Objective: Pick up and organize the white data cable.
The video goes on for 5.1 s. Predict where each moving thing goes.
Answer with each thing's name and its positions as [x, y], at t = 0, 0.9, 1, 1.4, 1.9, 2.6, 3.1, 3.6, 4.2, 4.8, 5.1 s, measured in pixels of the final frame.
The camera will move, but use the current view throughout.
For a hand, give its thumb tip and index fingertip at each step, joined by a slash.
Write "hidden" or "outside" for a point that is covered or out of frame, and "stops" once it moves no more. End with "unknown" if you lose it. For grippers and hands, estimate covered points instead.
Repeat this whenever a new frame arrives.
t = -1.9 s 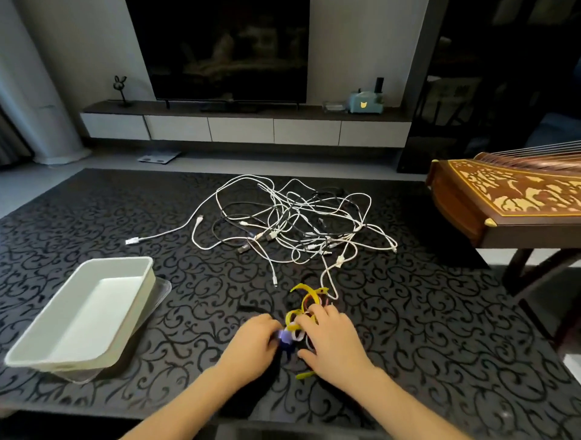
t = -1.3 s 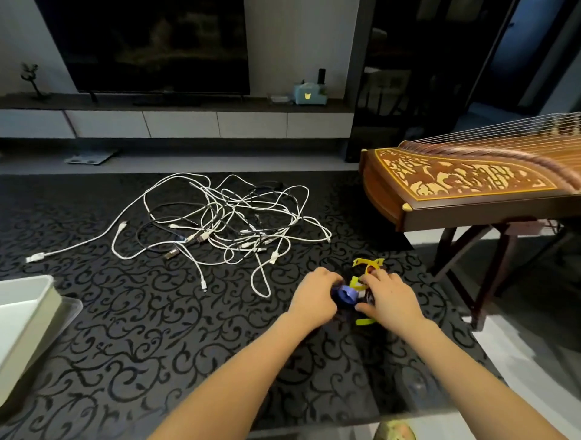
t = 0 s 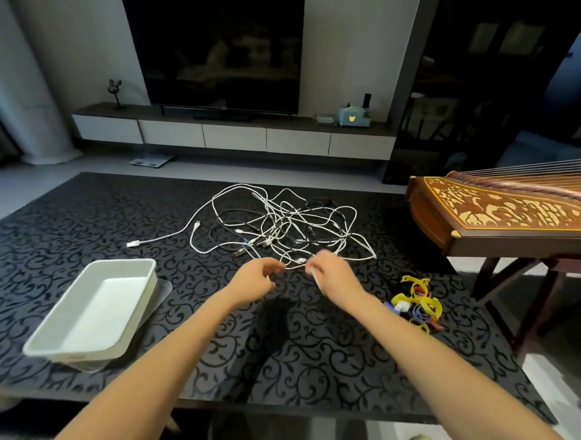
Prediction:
thick white data cable: [313, 270] outside outside [279, 177] [269, 264] [304, 184] [276, 236] [210, 221] [305, 181] [264, 163] [213, 151]
left hand: [271, 286]/[285, 268] [272, 100]/[265, 103] [260, 114]/[285, 130] [240, 207]/[244, 216] [285, 237]/[278, 240] [282, 176]/[293, 178] [273, 163]/[273, 184] [267, 141]/[250, 169] [336, 211]/[316, 211] [268, 127]/[283, 145] [197, 83]/[217, 102]
right hand: [311, 267]/[306, 271] outside outside [351, 193]/[340, 189] [283, 240]/[283, 256] [327, 215]/[329, 225] [273, 262]/[288, 278] [325, 226]/[322, 233] [302, 145]/[316, 163] [291, 201]/[268, 207] [283, 265]/[285, 287]

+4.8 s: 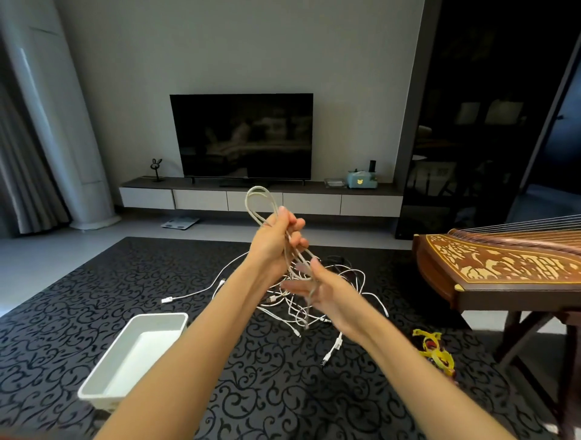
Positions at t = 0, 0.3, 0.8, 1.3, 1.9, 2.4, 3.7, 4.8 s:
thick white data cable: [283, 234] [248, 226] [202, 203] [257, 258] [280, 270] [285, 263] [198, 227] [224, 280]
tangle of white and black cables: [304, 298] [304, 298] [304, 298] [304, 298] [304, 298] [304, 298] [305, 290] [332, 329]
left hand: [286, 208]/[296, 220] [239, 183]/[252, 195] [225, 182]/[215, 198] [262, 214]/[283, 257] [286, 258]/[290, 267] [297, 252]/[307, 254] [204, 198]/[199, 222] [233, 257]/[228, 279]
right hand: [303, 261]/[286, 265] [299, 314]/[301, 333] [307, 159]/[300, 164] [300, 218]/[301, 233] [294, 216]/[304, 240] [302, 208]/[300, 227] [313, 124]/[299, 130] [353, 229]/[345, 235]

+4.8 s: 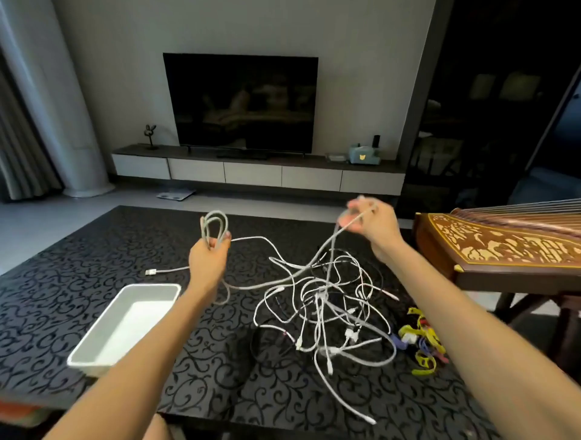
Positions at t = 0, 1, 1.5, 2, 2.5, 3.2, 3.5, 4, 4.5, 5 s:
thick white data cable: [216, 254] [293, 269] [224, 260] [236, 223] [185, 202] [282, 248] [289, 249] [282, 248] [255, 211] [231, 207]
tangle of white and black cables: [329, 308] [316, 309] stops
left hand: [226, 231]/[220, 253] [308, 272]/[292, 269] [225, 263]/[223, 262] [255, 199]/[251, 211] [198, 177]/[195, 193] [301, 253]/[303, 245] [300, 251]/[301, 243] [294, 242]/[296, 234] [259, 178]/[262, 193] [254, 196]/[242, 206]
right hand: [355, 205]/[346, 211] [336, 73]/[331, 84] [418, 121]/[413, 127] [301, 262]/[305, 209] [329, 281]/[329, 291] [306, 186]/[308, 196] [304, 192]/[303, 201] [299, 189]/[295, 196] [276, 282]/[258, 314] [313, 248]/[307, 257]

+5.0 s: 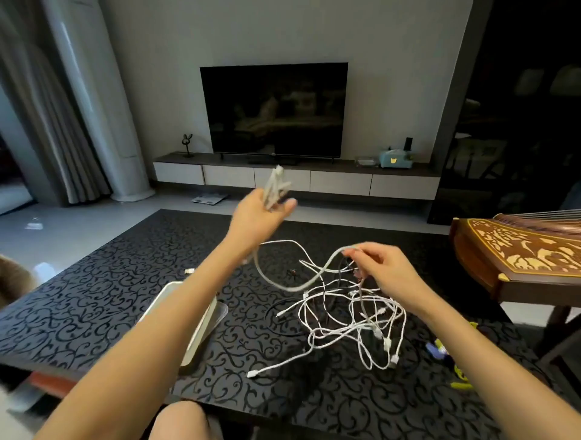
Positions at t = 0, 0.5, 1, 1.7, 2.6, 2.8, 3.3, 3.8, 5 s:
thick white data cable: [269, 210] [301, 257] [305, 256] [305, 260] [304, 255] [305, 253] [307, 245] [302, 243] [329, 306]
left hand: [290, 200]/[278, 209] [317, 268]/[314, 256] [341, 235]/[331, 243] [311, 275]/[317, 248] [324, 246]/[326, 240] [321, 240]/[323, 232] [315, 230]/[314, 218] [311, 213]/[310, 224] [363, 290]/[355, 297]
right hand: [347, 251]/[341, 259] [339, 190]/[334, 206] [329, 233]/[331, 237] [314, 205]/[315, 228] [331, 214]/[323, 230] [334, 257]/[311, 289] [337, 256]/[316, 282] [328, 296]/[318, 293] [348, 254]/[369, 278]

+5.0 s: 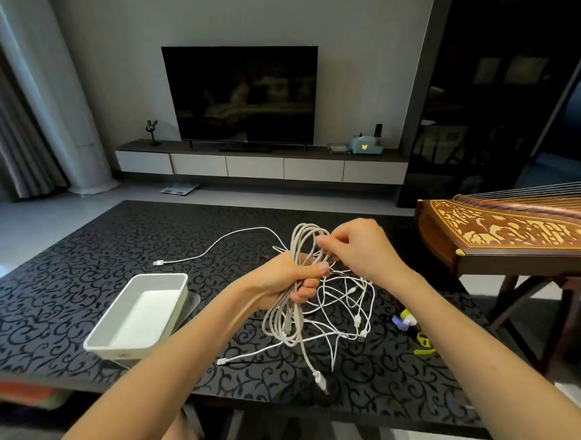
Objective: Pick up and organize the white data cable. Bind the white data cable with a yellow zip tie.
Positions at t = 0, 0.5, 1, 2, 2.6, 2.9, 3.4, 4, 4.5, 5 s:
thick white data cable: [296, 286] [295, 285] [300, 285] [341, 340] [339, 302] [355, 292] [375, 283] [386, 302] [371, 314] [350, 301]
yellow zip tie: [424, 296] [424, 296] [424, 296] [424, 296] [424, 296] [418, 291] [424, 263] [456, 268] [457, 282] [401, 286]
yellow zip tie: hidden hidden hidden hidden hidden hidden [413, 276] [415, 289] [397, 343] [397, 343]
left hand: [329, 268]/[321, 275] [330, 268]/[312, 281] [335, 280]/[314, 285] [370, 311]/[357, 340] [357, 286]/[347, 300] [369, 263]/[367, 274] [399, 268]/[386, 268] [404, 295]/[400, 292] [396, 302]/[387, 303] [356, 272]/[364, 285]
right hand: [314, 234]/[335, 256] [321, 248]/[338, 251] [320, 249]/[318, 228] [369, 371]/[364, 328] [438, 308]/[439, 311] [409, 305]/[414, 306] [424, 261]/[419, 264] [470, 262]/[461, 262] [464, 271]/[452, 274] [392, 296]/[402, 284]

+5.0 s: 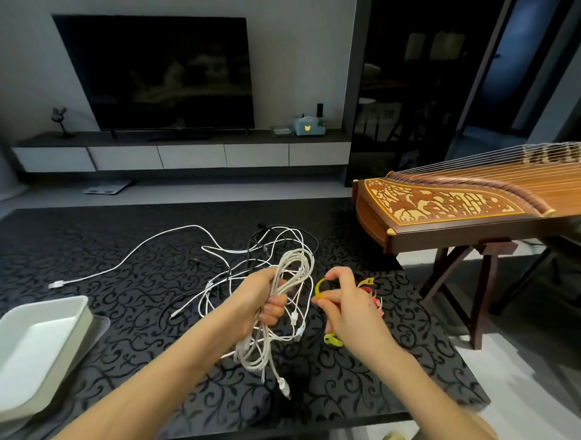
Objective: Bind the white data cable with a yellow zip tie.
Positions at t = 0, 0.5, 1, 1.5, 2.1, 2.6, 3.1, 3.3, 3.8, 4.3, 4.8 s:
thick white data cable: [272, 307] [272, 306] [290, 308] [287, 303] [278, 258] [296, 285] [287, 305] [284, 309] [283, 314] [287, 317] [258, 316]
yellow zip tie: [322, 284] [298, 263] [296, 257] [297, 268] [299, 281] [309, 275] [303, 292] [302, 295] [299, 297] [298, 301] [300, 306]
left hand: [279, 272]/[286, 286] [290, 267]/[295, 277] [289, 250]/[303, 283] [295, 258]/[303, 279] [267, 233]/[272, 256] [300, 257]/[301, 268] [293, 280]/[296, 283] [294, 283]/[300, 285] [294, 286]/[290, 296] [298, 322]/[287, 326] [270, 311]/[286, 297]
right hand: [316, 295]/[324, 282] [308, 271]/[311, 285] [321, 275]/[323, 296] [313, 272]/[318, 291] [326, 294]/[320, 295] [310, 250]/[308, 252] [299, 266]/[292, 254] [297, 270]/[293, 267] [304, 270]/[301, 276] [293, 269]/[306, 276] [305, 314]/[307, 311]

